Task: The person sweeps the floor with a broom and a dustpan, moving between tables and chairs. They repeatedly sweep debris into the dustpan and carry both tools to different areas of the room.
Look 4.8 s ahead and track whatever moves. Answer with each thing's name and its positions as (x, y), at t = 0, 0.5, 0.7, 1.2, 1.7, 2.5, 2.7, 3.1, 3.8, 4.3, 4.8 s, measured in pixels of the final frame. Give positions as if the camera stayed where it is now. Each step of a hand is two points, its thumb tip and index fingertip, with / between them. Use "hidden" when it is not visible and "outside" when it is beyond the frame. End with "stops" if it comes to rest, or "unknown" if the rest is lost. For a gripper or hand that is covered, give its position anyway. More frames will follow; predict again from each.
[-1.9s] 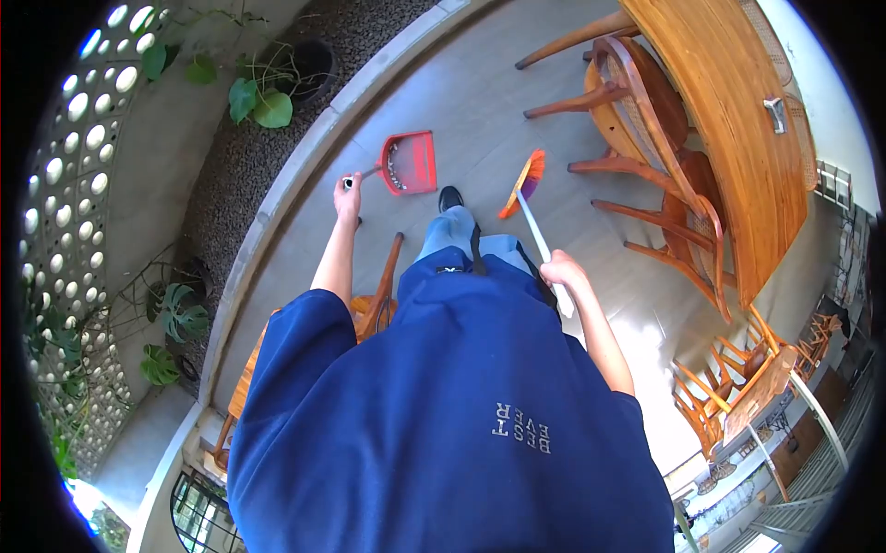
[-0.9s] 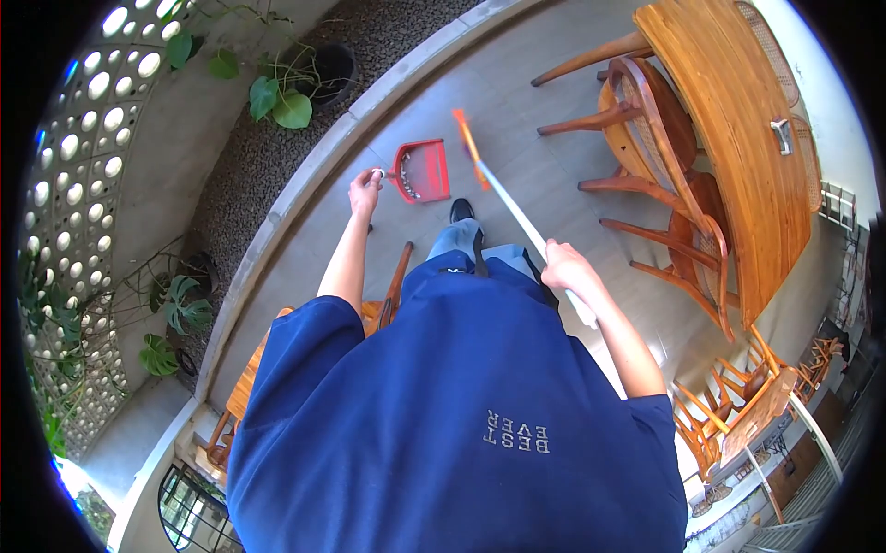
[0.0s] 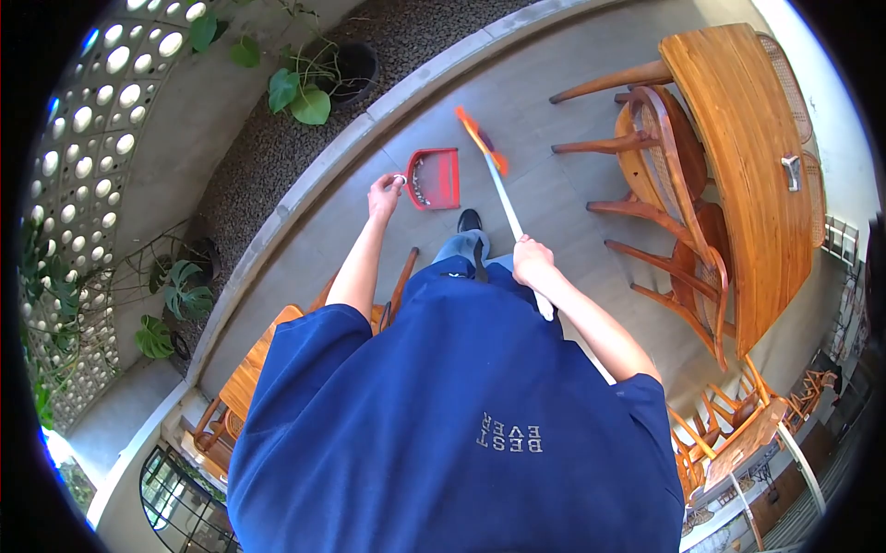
red long-handled dustpan: (432, 180) (431, 174) (424, 171) (407, 146) (427, 186) (499, 277) (474, 271) (452, 265) (473, 261) (477, 259) (480, 258)
orange and purple broom with pale handle: (483, 144) (477, 134) (501, 85) (503, 47) (478, 74) (483, 177) (478, 178) (450, 163) (448, 185) (463, 193) (447, 178)
left hand: (399, 178)/(396, 174) (407, 189)/(393, 178) (403, 174)/(394, 167) (408, 193)/(395, 193) (455, 241)/(444, 246) (491, 307)/(493, 311) (480, 296)/(477, 301) (469, 293)/(458, 298) (476, 284)/(463, 289) (480, 287)/(469, 287) (485, 288)/(474, 289)
right hand: (524, 264)/(531, 245) (588, 244)/(587, 234) (622, 182)/(621, 172) (573, 81)/(571, 78) (551, 90)/(547, 87) (566, 160)/(563, 153) (572, 155)/(573, 149) (562, 144)/(561, 133) (565, 161)/(563, 147) (570, 179)/(566, 172) (577, 174)/(570, 161)

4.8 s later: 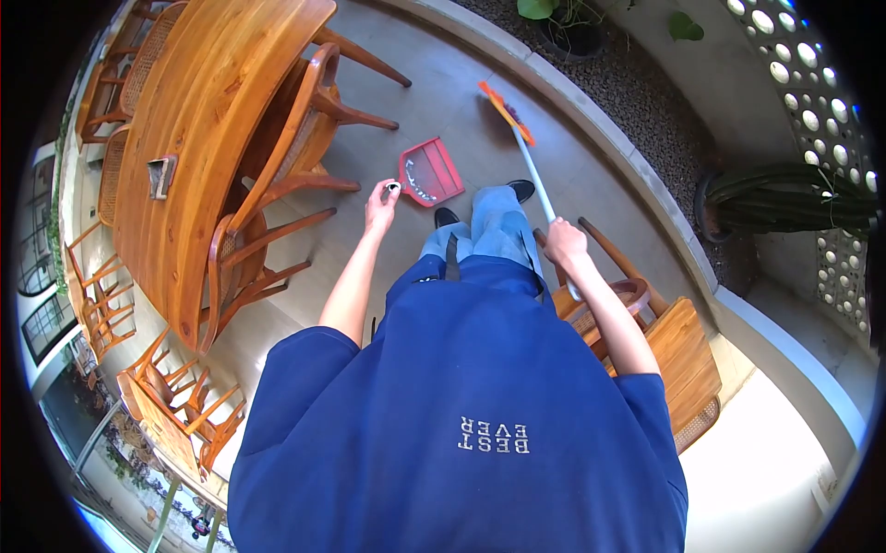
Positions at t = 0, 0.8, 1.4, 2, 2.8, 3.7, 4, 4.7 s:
red long-handled dustpan: (428, 174) (426, 176) (426, 177) (425, 174) (430, 156) (341, 346) (304, 398) (257, 439)
orange and purple broom with pale handle: (508, 118) (489, 130) (460, 147) (442, 161) (546, 112) (353, 232) (333, 320) (240, 394)
left hand: (398, 189)/(392, 180) (397, 175)/(392, 169) (402, 174)/(397, 168) (405, 178)/(399, 173) (404, 196)/(397, 198) (330, 407)/(341, 407) (336, 464)/(344, 460) (303, 512)/(307, 509)
right hand: (552, 239)/(559, 230) (531, 252)/(536, 243) (549, 279)/(555, 269) (547, 252)/(552, 248) (630, 190)/(635, 193) (438, 222)/(453, 221) (375, 286)/(387, 287) (252, 370)/(256, 361)

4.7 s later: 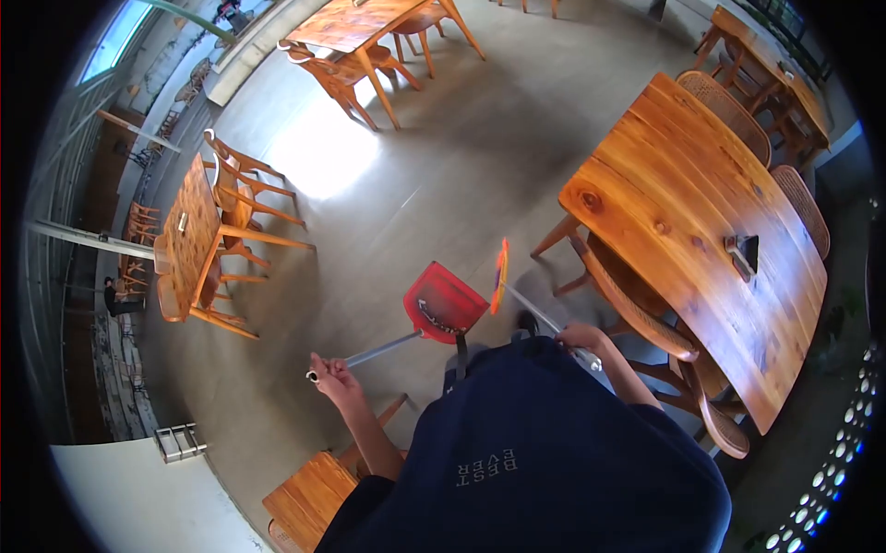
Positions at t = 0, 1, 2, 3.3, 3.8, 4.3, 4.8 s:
red long-handled dustpan: (442, 304) (436, 76) outside (684, 11) (734, 40) (777, 83) (805, 128)
orange and purple broom with pale handle: (501, 278) (511, 95) (566, 41) (638, 44) (697, 49) (748, 96) (804, 170)
left hand: (312, 358)/(320, 368) (350, 72)/(348, 79) outside outside (735, 23)/(731, 22) (780, 63)/(777, 60) (808, 115)/(805, 113)
right hand: (553, 340)/(561, 348) (514, 145)/(515, 157) (539, 53)/(537, 55) (642, 41)/(641, 46) (676, 27)/(677, 36) (735, 83)/(735, 81) (772, 124)/(770, 122)

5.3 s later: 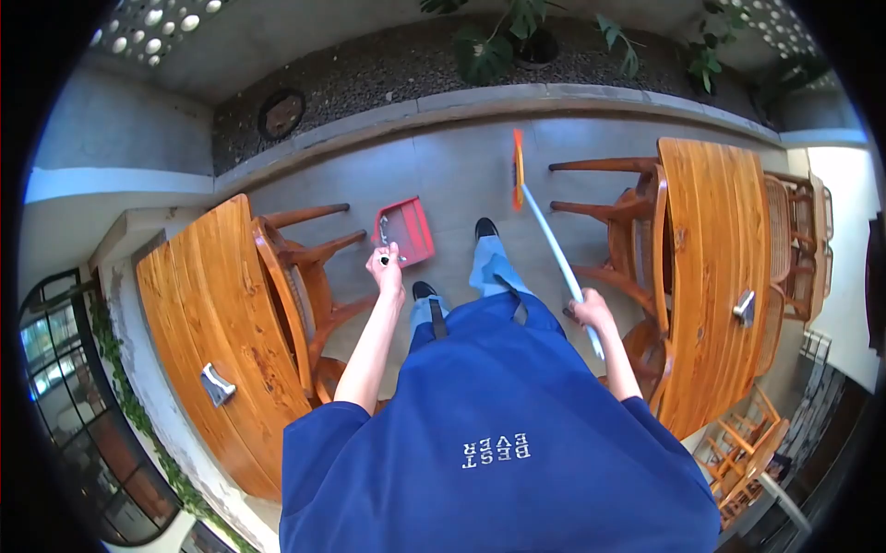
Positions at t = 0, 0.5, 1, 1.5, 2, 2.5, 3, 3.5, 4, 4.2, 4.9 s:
red long-handled dustpan: (403, 232) (435, 218) (452, 211) (458, 207) (463, 201) (455, 204) (452, 206) (446, 214) (427, 237) (404, 262) (387, 298)
orange and purple broom with pale handle: (519, 173) (511, 116) (497, 117) (469, 142) (420, 110) (436, 137) (431, 144) (449, 136) (460, 180) (445, 208) (417, 249)
left hand: (394, 245)/(391, 255) (415, 245)/(413, 252) (431, 255)/(421, 254) (429, 260)/(421, 249) (445, 269)/(423, 246) (448, 266)/(422, 247) (448, 276)/(423, 253) (416, 264)/(412, 253) (389, 309)/(383, 295) (383, 314)/(378, 304) (372, 310)/(364, 309)
right hand: (575, 302)/(578, 301) (563, 194)/(565, 190) (588, 208)/(586, 199) (563, 215)/(559, 208) (502, 182)/(502, 166) (560, 203)/(554, 194) (517, 198)/(518, 192) (565, 223)/(565, 211) (534, 262)/(535, 258) (543, 281)/(548, 275) (509, 304)/(517, 305)

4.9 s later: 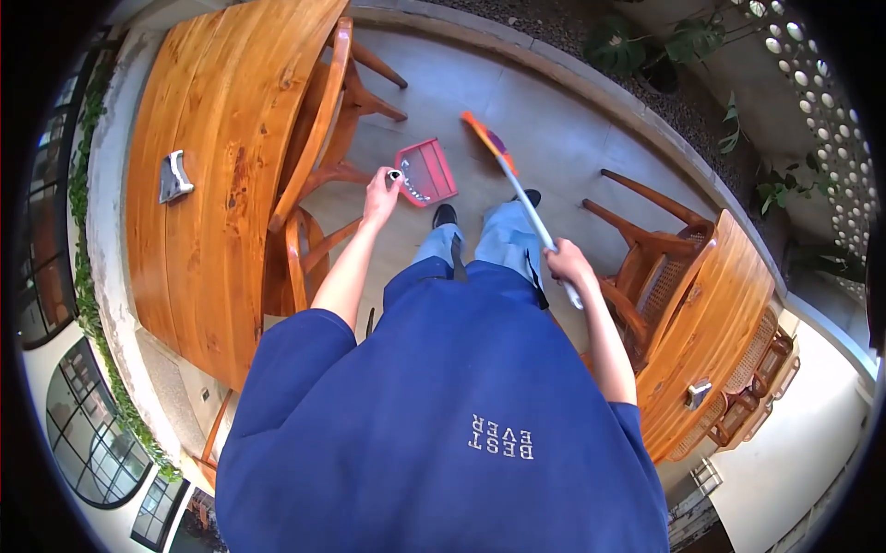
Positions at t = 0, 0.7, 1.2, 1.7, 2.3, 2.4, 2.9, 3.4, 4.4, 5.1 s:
red long-handled dustpan: (424, 174) (425, 173) (427, 174) (427, 176) (428, 178) (435, 178) (456, 183) (504, 241) (464, 483) (506, 511)
orange and purple broom with pale handle: (491, 145) (469, 161) (492, 152) (474, 138) (448, 162) (472, 163) (559, 202) (541, 341) (424, 468) (449, 484)
right hand: (547, 249)/(551, 255) (536, 258)/(540, 263) (516, 248)/(523, 252) (539, 253)/(544, 257) (534, 267)/(539, 273) (535, 273)/(541, 276) (538, 348)/(536, 352) (467, 407)/(461, 408) (369, 456)/(364, 451) (401, 486)/(399, 487)

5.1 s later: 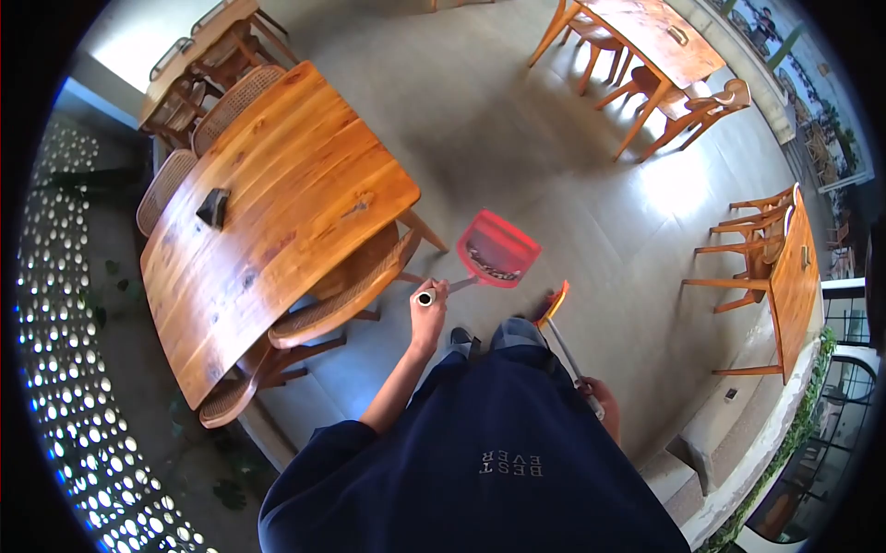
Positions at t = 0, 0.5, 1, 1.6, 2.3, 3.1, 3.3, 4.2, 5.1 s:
red long-handled dustpan: (496, 250) (501, 153) (503, 64) (428, 10) outside (298, 19) (291, 28) (287, 41) (292, 44)
orange and purple broom with pale handle: (552, 306) (564, 229) (564, 174) hidden hidden (338, 2) (334, 0) (301, 6) (288, 16)
left hand: (446, 285)/(444, 296) (445, 174)/(446, 189) (451, 83)/(454, 92) (391, 19)/(393, 25) outside (293, 25)/(294, 28) (288, 32)/(288, 36) (281, 46)/(280, 53) (285, 48)/(283, 52)
right hand: (589, 381)/(589, 388) (594, 298)/(584, 295) (599, 191)/(591, 194) (534, 85)/(531, 91) outside outside outside outside (328, 1)/(330, 2)

